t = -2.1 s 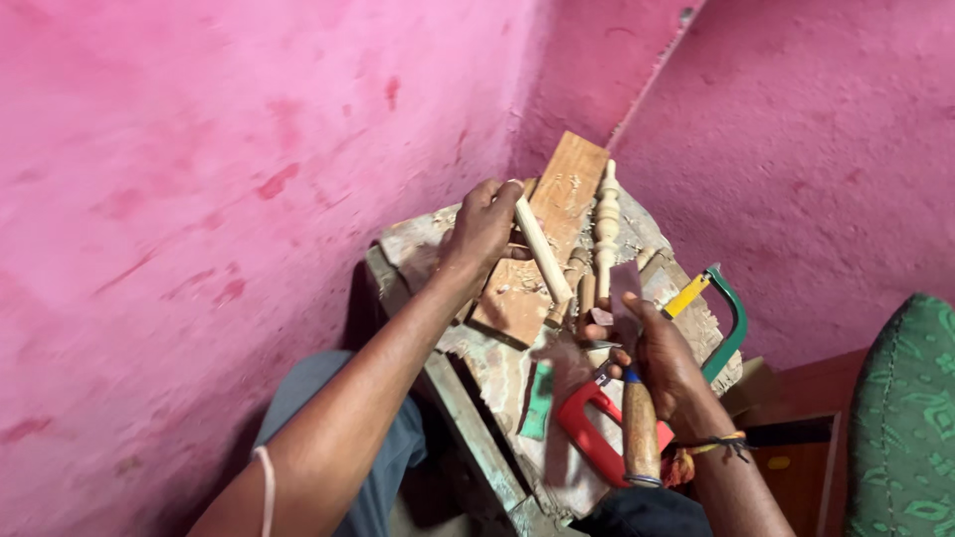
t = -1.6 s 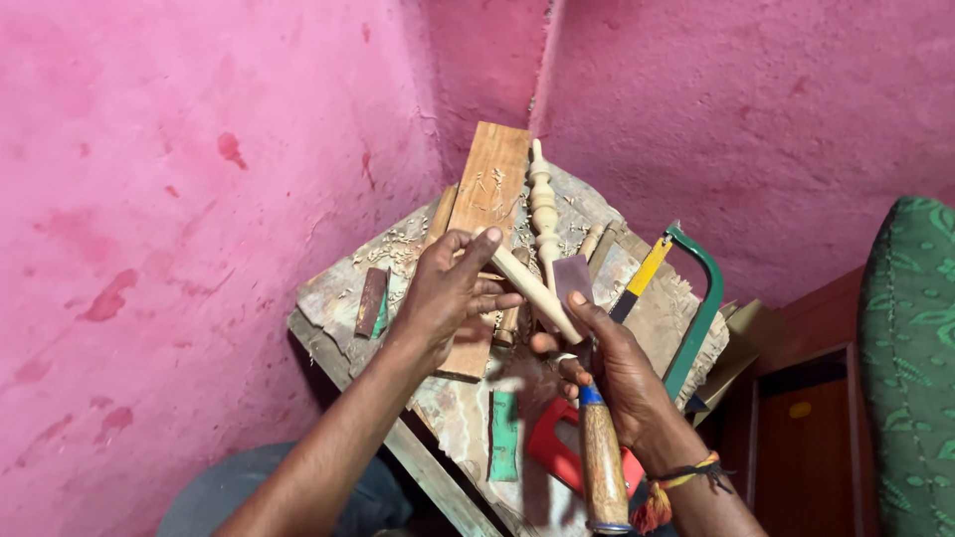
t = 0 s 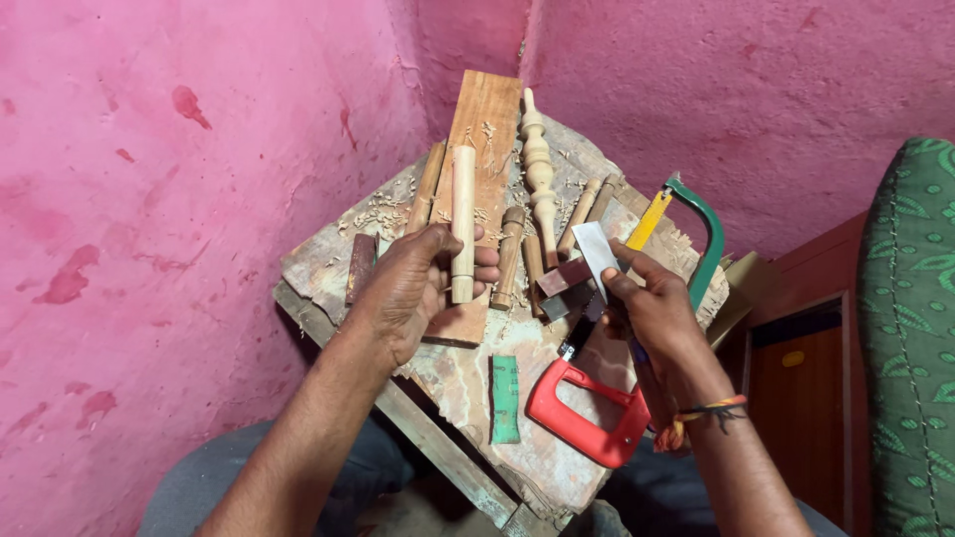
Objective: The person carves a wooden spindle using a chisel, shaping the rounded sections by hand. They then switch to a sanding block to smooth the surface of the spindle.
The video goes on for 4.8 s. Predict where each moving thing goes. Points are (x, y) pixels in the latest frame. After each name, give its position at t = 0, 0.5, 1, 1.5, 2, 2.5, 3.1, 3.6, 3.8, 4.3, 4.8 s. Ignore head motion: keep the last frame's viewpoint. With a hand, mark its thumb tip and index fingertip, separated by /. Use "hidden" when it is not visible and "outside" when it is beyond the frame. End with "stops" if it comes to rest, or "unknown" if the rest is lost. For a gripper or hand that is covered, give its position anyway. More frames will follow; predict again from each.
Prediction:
short pale wooden spindle: (463, 224) (471, 225) (483, 233) (481, 234) (479, 233) (479, 231) (485, 233) (596, 271) (652, 260) (625, 285) (525, 282)
wood-handled chisel with blue band: (630, 331) (644, 315) (638, 316) (641, 326) (644, 328) (650, 330) stops
green-backed brown sandpaper strip: (504, 400) (504, 400) (504, 400) (504, 400) (504, 400) (504, 400) (504, 400) (504, 400) (504, 400) (514, 335) (473, 278)
left hand: (453, 238)/(469, 239) (463, 240)/(477, 240) (475, 246)/(484, 249) (474, 246)/(490, 245) (473, 245)/(488, 245) (473, 241)/(485, 246) (487, 246)/(492, 250) (559, 308)/(548, 306) (521, 356)/(487, 331) (503, 326)/(505, 293) (450, 231)/(483, 232)
right hand: (609, 272)/(606, 248) (617, 287)/(649, 251) (609, 285)/(637, 257) (606, 291)/(634, 270) (608, 290)/(636, 268) (617, 290)/(644, 288) (826, 199)/(802, 198) (606, 253)/(585, 259) (666, 239)/(636, 241) (640, 251)/(602, 255) (529, 300)/(526, 255)

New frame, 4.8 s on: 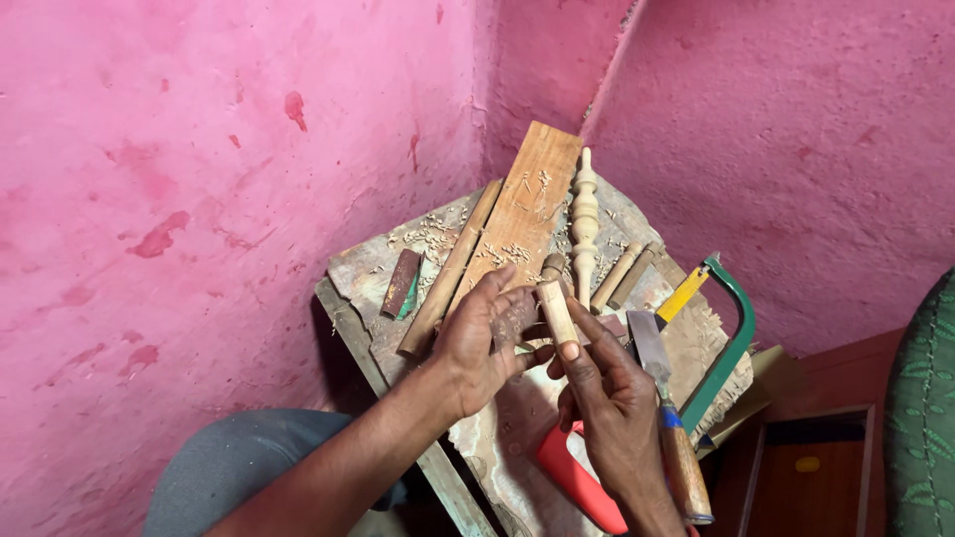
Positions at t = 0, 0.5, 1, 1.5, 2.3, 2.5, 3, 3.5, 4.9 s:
short pale wooden spindle: (566, 334) (553, 347) (560, 335) (587, 304) (607, 339) (621, 341) (587, 321) (567, 330) (583, 320)
green-backed brown sandpaper strip: (516, 319) (536, 300) (538, 300) (536, 295) (575, 307) (583, 304) (547, 283) (540, 284) (541, 290)
left hand: (505, 272)/(532, 279) (524, 323)/(552, 277) (526, 315)/(556, 274) (517, 288)/(549, 261) (538, 326)/(584, 264) (550, 335)/(588, 263) (519, 266)/(566, 280) (524, 292)/(547, 298) (517, 286)/(540, 277)
right hand: (568, 351)/(571, 309) (549, 362)/(562, 320) (557, 361)/(560, 316) (591, 311)/(586, 286) (635, 313)/(590, 328) (650, 313)/(594, 326) (594, 329)/(585, 315) (565, 339)/(576, 294) (568, 339)/(578, 301)

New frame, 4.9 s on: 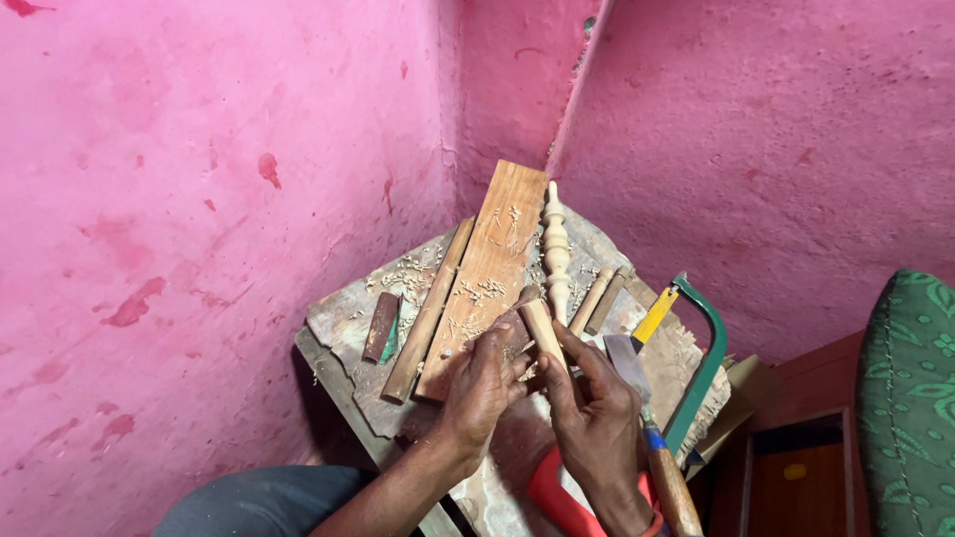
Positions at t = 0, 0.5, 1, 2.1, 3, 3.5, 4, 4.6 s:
short pale wooden spindle: (552, 355) (544, 356) (547, 368) (534, 374) (537, 373) (531, 376) (538, 367) (537, 365)
green-backed brown sandpaper strip: (510, 330) (510, 331) (514, 336) (512, 332) (508, 340) (505, 348) (511, 344) (510, 337)
left hand: (488, 327)/(511, 315) (481, 323)/(513, 323) (486, 324)/(518, 324) (478, 319)/(534, 317) (491, 323)/(528, 319) (492, 333)/(522, 334) (489, 337)/(519, 333) (483, 332)/(504, 328)
right hand: (539, 375)/(546, 337) (537, 373)/(546, 339) (541, 375)/(550, 345) (534, 371)/(544, 340) (526, 386)/(537, 345) (522, 391)/(534, 346) (522, 387)/(534, 345) (528, 384)/(536, 347)

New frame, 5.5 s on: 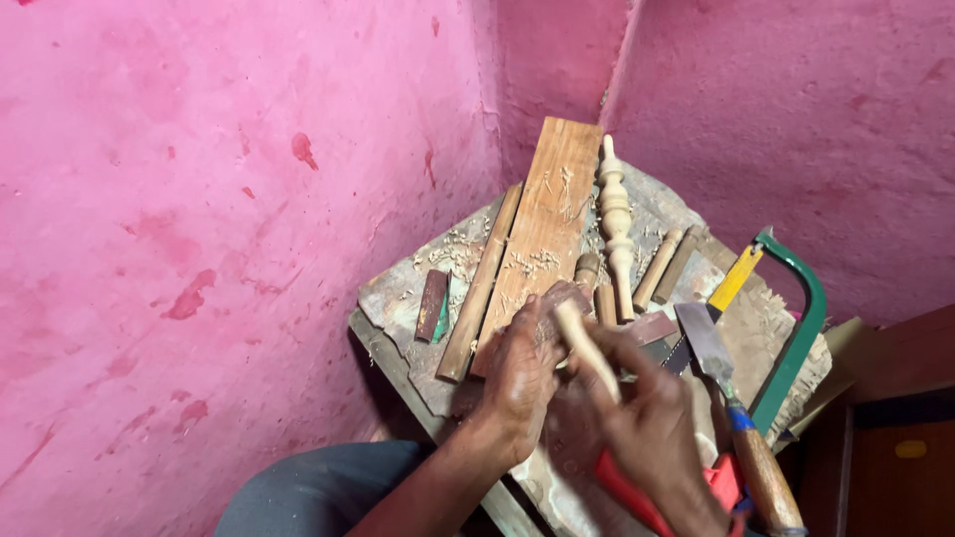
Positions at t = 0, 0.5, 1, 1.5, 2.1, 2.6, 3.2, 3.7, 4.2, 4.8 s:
short pale wooden spindle: (588, 354) (585, 366) (584, 355) (599, 335) (600, 344) (601, 334) (594, 333) (596, 337) (587, 361) (582, 356)
left hand: (530, 299)/(571, 294) (532, 303)/(571, 297) (532, 299)/(578, 294) (529, 305)/(548, 301) (530, 306)/(554, 304) (533, 304)/(558, 298) (527, 301)/(556, 294) (529, 302)/(570, 296) (533, 303)/(583, 301) (537, 294)/(584, 309)

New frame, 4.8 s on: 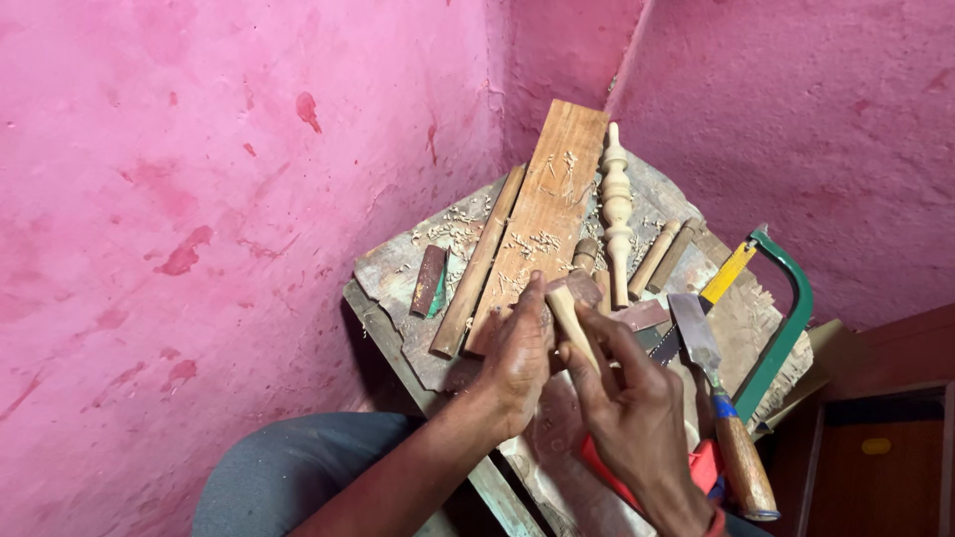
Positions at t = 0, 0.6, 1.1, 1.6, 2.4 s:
short pale wooden spindle: (577, 337) (580, 325) (576, 337) (591, 323) (800, 306)
green-backed brown sandpaper strip: (563, 292) (550, 285) (553, 287) (553, 294) (534, 262)
left hand: (535, 275)/(579, 292) (514, 266)/(574, 277) (513, 271)/(574, 283) (520, 273)/(555, 281) (510, 251)/(523, 249)
right hand: (579, 342)/(592, 298) (572, 338)/(584, 295) (573, 336)/(585, 291) (576, 338)/(588, 295) (821, 282)/(798, 278)

